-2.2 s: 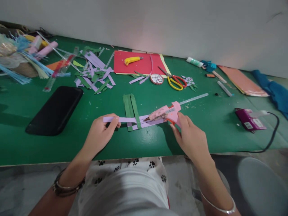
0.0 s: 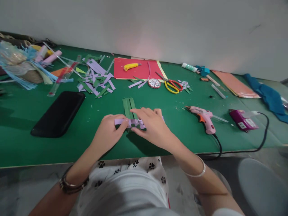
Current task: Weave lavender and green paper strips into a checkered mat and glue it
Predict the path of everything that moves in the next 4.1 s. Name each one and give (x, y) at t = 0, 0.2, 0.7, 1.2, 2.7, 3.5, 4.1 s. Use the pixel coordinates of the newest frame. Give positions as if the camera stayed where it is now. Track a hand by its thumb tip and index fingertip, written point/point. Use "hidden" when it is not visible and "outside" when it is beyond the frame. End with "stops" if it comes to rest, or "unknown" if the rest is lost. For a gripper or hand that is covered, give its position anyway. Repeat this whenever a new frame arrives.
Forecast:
left hand: (128, 119)/(126, 129) (130, 124)/(131, 126) (136, 144)/(140, 131) (138, 152)/(141, 129) (137, 155)/(140, 130) unknown
right hand: (132, 127)/(130, 113) (135, 118)/(134, 121) (154, 116)/(151, 115) (158, 117)/(154, 116) (161, 117)/(157, 119) (162, 117)/(159, 117) (162, 116)/(159, 116)

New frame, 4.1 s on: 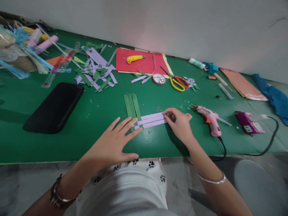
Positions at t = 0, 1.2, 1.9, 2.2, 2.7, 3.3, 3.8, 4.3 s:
right hand: (166, 116)/(163, 115) (156, 127)/(150, 122) (161, 129)/(159, 116) (153, 131)/(147, 125) (145, 136)/(142, 123) (160, 129)/(157, 120) (163, 127)/(162, 117) (146, 138)/(145, 124)

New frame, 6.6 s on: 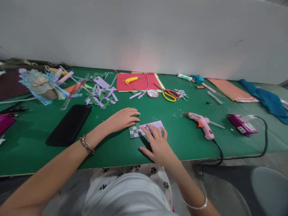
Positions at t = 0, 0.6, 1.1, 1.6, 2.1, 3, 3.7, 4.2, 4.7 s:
pink hot glue gun: (202, 121) (202, 121) (202, 121) (202, 121) (202, 121) (202, 121) (202, 121) (204, 116) (163, 118)
left hand: (135, 122)/(138, 122) (136, 121)/(135, 123) (136, 121)/(137, 122) (136, 127)/(140, 126) (137, 126)/(140, 120) (140, 125)/(139, 125) (138, 131)/(143, 128) (128, 133)/(137, 127) (128, 138)/(136, 136)
right hand: (140, 146)/(141, 128) (148, 137)/(147, 126) (160, 133)/(159, 124) (162, 135)/(160, 128) (138, 143)/(139, 128) (138, 142)/(140, 127) (205, 126)/(228, 125) (201, 127)/(204, 124) (161, 129)/(168, 122)

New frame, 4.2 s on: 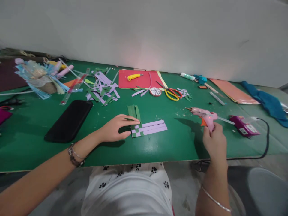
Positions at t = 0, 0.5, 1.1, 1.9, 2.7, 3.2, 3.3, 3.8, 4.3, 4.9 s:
pink hot glue gun: (207, 116) (166, 117) (159, 119) (164, 119) (176, 119) (183, 118) (184, 118) (171, 116) (159, 118) (174, 118)
left hand: (131, 132)/(140, 125) (132, 137)/(139, 134) (133, 140)/(140, 139) (132, 140)/(140, 138) (134, 139)/(140, 138) (133, 139)/(140, 137) (133, 138)/(140, 136) (132, 134)/(138, 133) stops
right hand: (204, 127)/(207, 124) (164, 128)/(171, 122) (161, 129)/(165, 122) (167, 129)/(170, 122) (177, 130)/(180, 123) (184, 128)/(187, 123) (184, 129)/(189, 123) (172, 127)/(177, 120) (164, 127)/(166, 121) (177, 128)/(179, 122)

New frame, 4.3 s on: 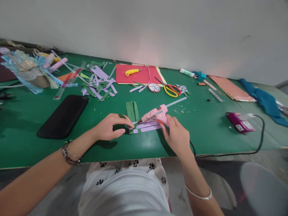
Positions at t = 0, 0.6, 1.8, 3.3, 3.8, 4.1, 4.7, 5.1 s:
pink hot glue gun: (157, 114) (172, 114) (205, 117) stops
left hand: (129, 129)/(134, 129) (130, 130)/(135, 129) (134, 114)/(137, 115) (133, 124)/(139, 117) (133, 130)/(138, 120) (133, 132)/(139, 119) stops
right hand: (162, 123)/(164, 117) (175, 125)/(177, 118) (202, 120)/(208, 122) (170, 115)/(166, 115) (167, 124)/(162, 124) (162, 129)/(156, 130) (161, 129)/(154, 130) (160, 130)/(154, 131)

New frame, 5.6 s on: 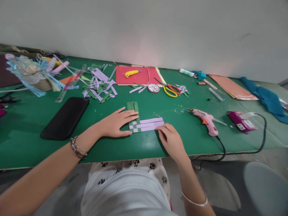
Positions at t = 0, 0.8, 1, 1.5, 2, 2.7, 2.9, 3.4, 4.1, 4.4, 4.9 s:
left hand: (131, 132)/(139, 118) (129, 135)/(136, 125) (130, 136)/(137, 125) (130, 137)/(138, 124) (130, 137)/(139, 118) (131, 117)/(124, 122) (132, 122)/(128, 127) (129, 119)/(125, 127) (126, 117)/(121, 127) (131, 123)/(122, 131) (132, 127)/(140, 121)
right hand: (159, 131)/(154, 131) (161, 130)/(156, 131) (160, 131)/(156, 132) (160, 133)/(156, 132) (160, 133)/(156, 133) (169, 132)/(164, 132) (167, 131)/(162, 133) (166, 130)/(162, 132) (165, 130)/(161, 132) (170, 126)/(165, 128) (166, 118)/(163, 119)

